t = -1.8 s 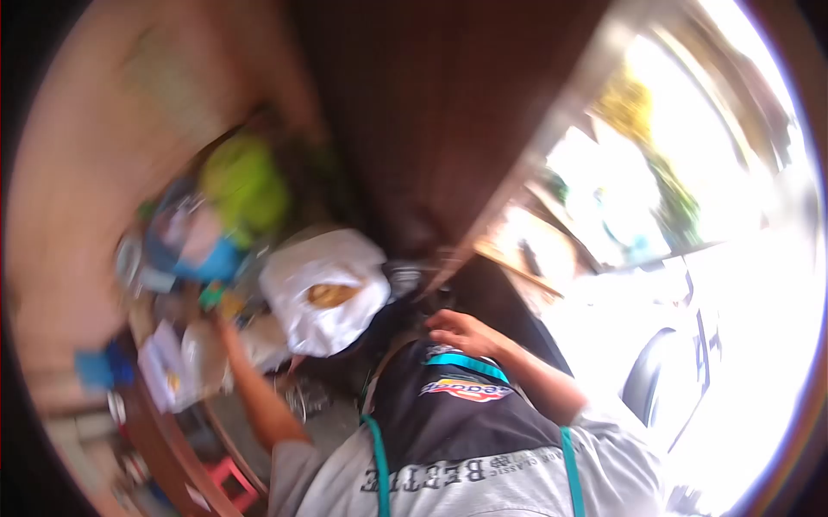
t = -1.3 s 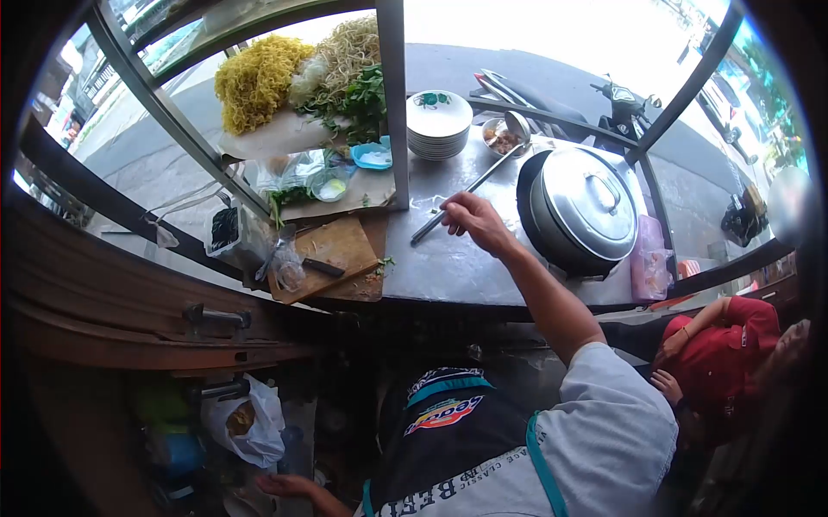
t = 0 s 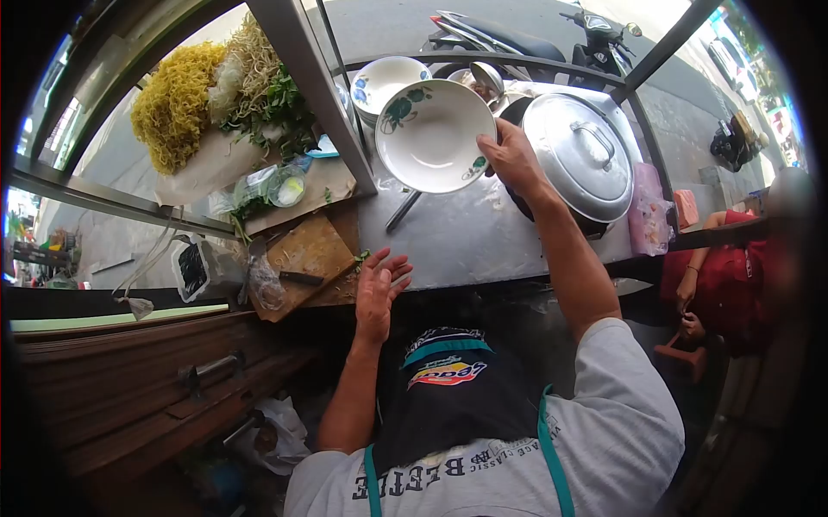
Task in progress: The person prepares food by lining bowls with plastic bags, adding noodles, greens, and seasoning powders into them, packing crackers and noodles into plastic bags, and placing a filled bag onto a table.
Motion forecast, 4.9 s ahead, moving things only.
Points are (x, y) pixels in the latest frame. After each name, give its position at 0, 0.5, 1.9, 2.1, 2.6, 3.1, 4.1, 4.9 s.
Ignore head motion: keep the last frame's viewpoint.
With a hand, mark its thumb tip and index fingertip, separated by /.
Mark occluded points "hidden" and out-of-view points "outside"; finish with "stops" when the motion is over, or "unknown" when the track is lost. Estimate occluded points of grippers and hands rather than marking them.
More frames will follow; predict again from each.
white bowl with green flower pattern: (435, 136) (453, 257) (486, 220) stops
green plastic stool: hidden hidden (418, 423) (431, 413) (433, 427) (439, 475) (393, 481) hidden
stack of clear plastic bags: hidden hidden hidden hidden hidden hidden (201, 486) (313, 429)
left hand: (383, 270)/(389, 251) (400, 268)/(402, 258) (415, 412)/(414, 415) (435, 403)/(434, 408) (426, 417)/(432, 416) (432, 465)/(440, 465) (389, 473)/(398, 471) (317, 443)/(320, 430)
right hand: (478, 137)/(473, 137) (484, 248)/(483, 257) (419, 363)/(430, 357) (435, 357)/(445, 351) (427, 361)/(434, 355) (376, 422)/(380, 413) (192, 488)/(186, 487) (333, 449)/(342, 436)

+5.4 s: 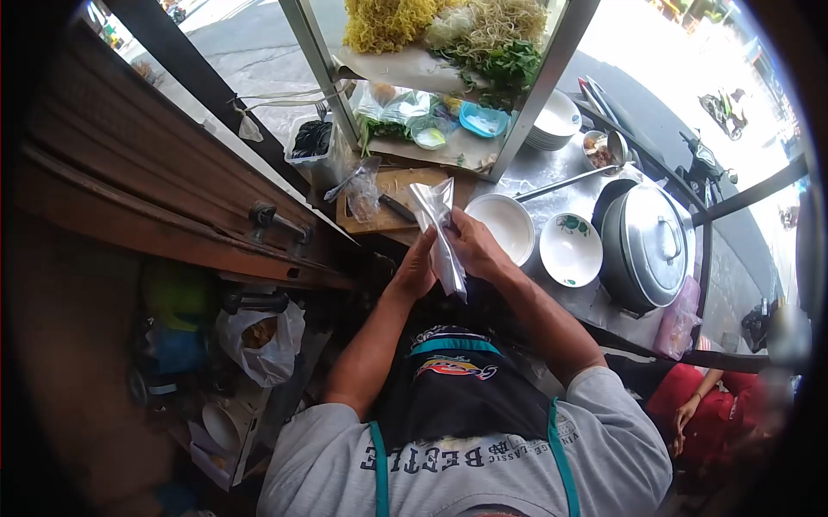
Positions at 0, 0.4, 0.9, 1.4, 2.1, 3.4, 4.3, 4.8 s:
stack of clear plastic bags: (440, 235) (398, 182) (383, 157) (377, 173) stops
clear plastic bag: hidden (430, 205) (418, 151) (493, 177) (497, 208) (395, 248) (476, 196) (528, 204)
left hand: (427, 227)/(451, 221) (416, 193)/(423, 193) (404, 166)/(394, 145) (440, 161)/(434, 133) (495, 173)/(485, 182) (382, 222)/(378, 233) (466, 162)/(461, 157) (501, 215)/(498, 220)
right hand: (444, 229)/(450, 232) (442, 175)/(445, 181) (424, 143)/(422, 149) (510, 181)/(496, 178) (520, 183)/(514, 196) (447, 93)/(444, 105) (508, 189)/(503, 203) (505, 234)/(515, 241)

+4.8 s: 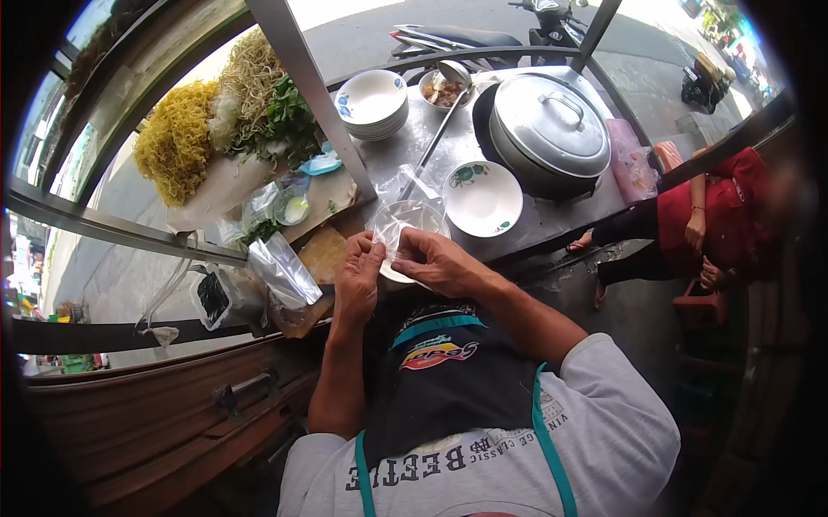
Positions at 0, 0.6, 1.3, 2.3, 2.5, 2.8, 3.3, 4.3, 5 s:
stack of clear plastic bags: (283, 270) (283, 270) (283, 270) (283, 270) (283, 270) (283, 270) (283, 270) (283, 270) (296, 257)
clear plastic bag: (397, 217) (435, 224) (417, 236) (403, 219) (397, 216) (419, 218) (372, 270) (399, 235) (408, 242)
left hand: (383, 248)/(385, 252) (413, 254)/(405, 259) (374, 274)/(377, 267) (380, 265)/(386, 255) (378, 260)/(386, 251) (411, 250)/(418, 243) (354, 258)/(351, 256) (380, 242)/(369, 241) (312, 295)/(303, 296)
right hand: (397, 263)/(412, 259) (461, 221)/(466, 227) (561, 107)/(566, 96) (565, 108)/(566, 93) (555, 110)/(555, 90) (442, 230)/(437, 207) (401, 286)/(407, 282) (408, 254)/(404, 236) (301, 282)/(311, 269)

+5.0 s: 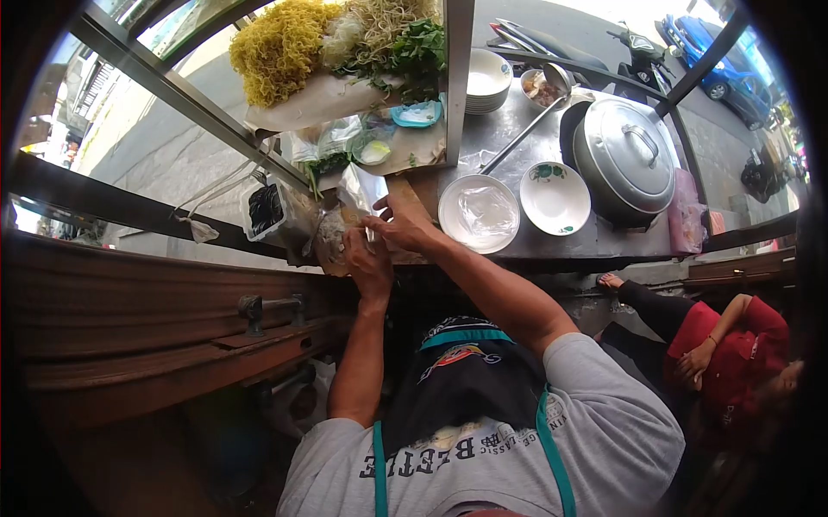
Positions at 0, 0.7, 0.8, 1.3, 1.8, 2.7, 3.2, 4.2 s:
stack of clear plastic bags: (361, 196) (342, 225) (337, 225) (348, 201) stops
clear plastic bag: hidden (373, 188) (379, 178) (433, 208) (520, 239) (549, 206) (551, 206) (562, 197)
left hand: (377, 233)/(367, 232) (341, 222)/(347, 222) (337, 220)/(343, 221) (410, 188)/(378, 151) (510, 184)/(502, 193) (526, 169)/(514, 166) (538, 201)/(538, 205) (542, 176)/(536, 177)
right hand: (370, 217)/(380, 209) (400, 183)/(410, 192) (419, 170)/(424, 183) (466, 188)/(456, 197) (590, 186)/(563, 181) (575, 174)/(570, 186) (564, 193)/(569, 199) (582, 210)/(578, 208)

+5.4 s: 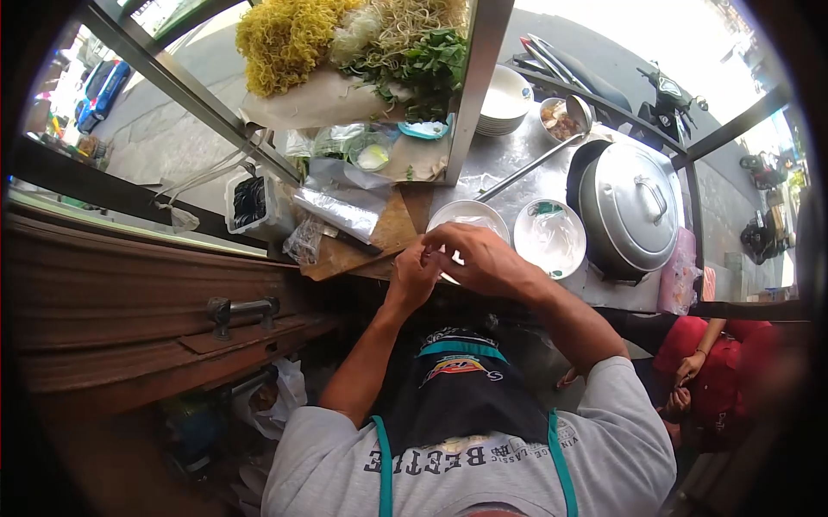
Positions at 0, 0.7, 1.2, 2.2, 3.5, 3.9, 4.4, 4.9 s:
bundle of small translucent plastic bags: (339, 145) (296, 134) (279, 197) (363, 261) (314, 189) (328, 181) stops
clear plastic bag: hidden hidden hidden hidden hidden hidden (368, 227) (385, 210)
left hand: (445, 257)/(444, 247) (357, 276)/(362, 271) (339, 256)/(332, 243) (346, 243)/(356, 244) (330, 213)/(313, 203) (334, 224)/(310, 204) (344, 227)/(346, 226) (363, 208)/(366, 215)
right hand: (445, 252)/(438, 238) (310, 136)/(313, 127) (321, 215)/(309, 203) (357, 216)/(367, 220) (345, 128)/(356, 106) (345, 116)/(345, 106) (384, 253)/(408, 225) (483, 194)/(433, 198)

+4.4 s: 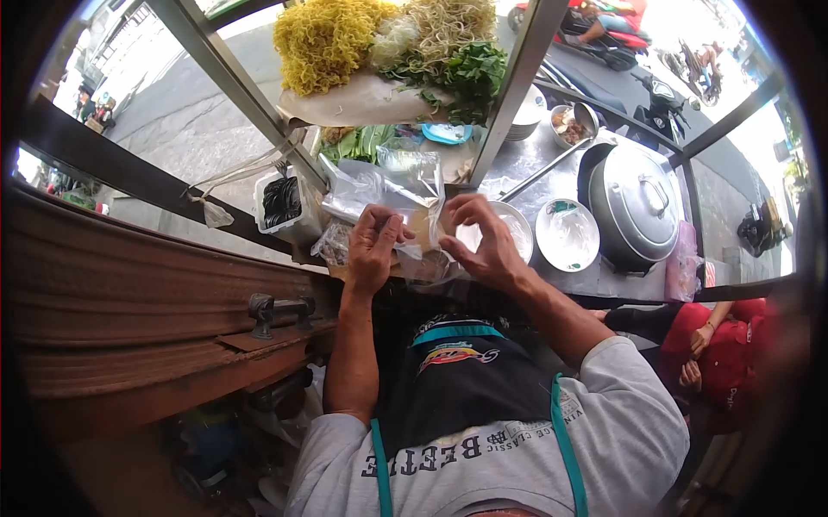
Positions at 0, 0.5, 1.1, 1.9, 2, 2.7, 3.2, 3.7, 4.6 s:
clear plastic bag: (422, 220) (431, 205) (422, 216) (438, 252) (461, 250) (486, 203) (468, 203) (454, 17) (456, 17)
left hand: (397, 221)/(398, 220) (412, 204)/(413, 211) (399, 227)/(407, 231) (416, 244)/(420, 246) (433, 250)/(429, 249) (479, 217)/(465, 215) (511, 303)/(501, 305) (440, 294)/(441, 296) (428, 284)/(432, 287)
right hand: (441, 242)/(460, 217) (523, 189)/(477, 193) (474, 215)/(467, 228) (473, 226)/(484, 229) (483, 211)/(490, 218) (470, 230)/(464, 224) (440, 178)/(447, 142) (465, 27)/(461, 8) (458, 13)/outside

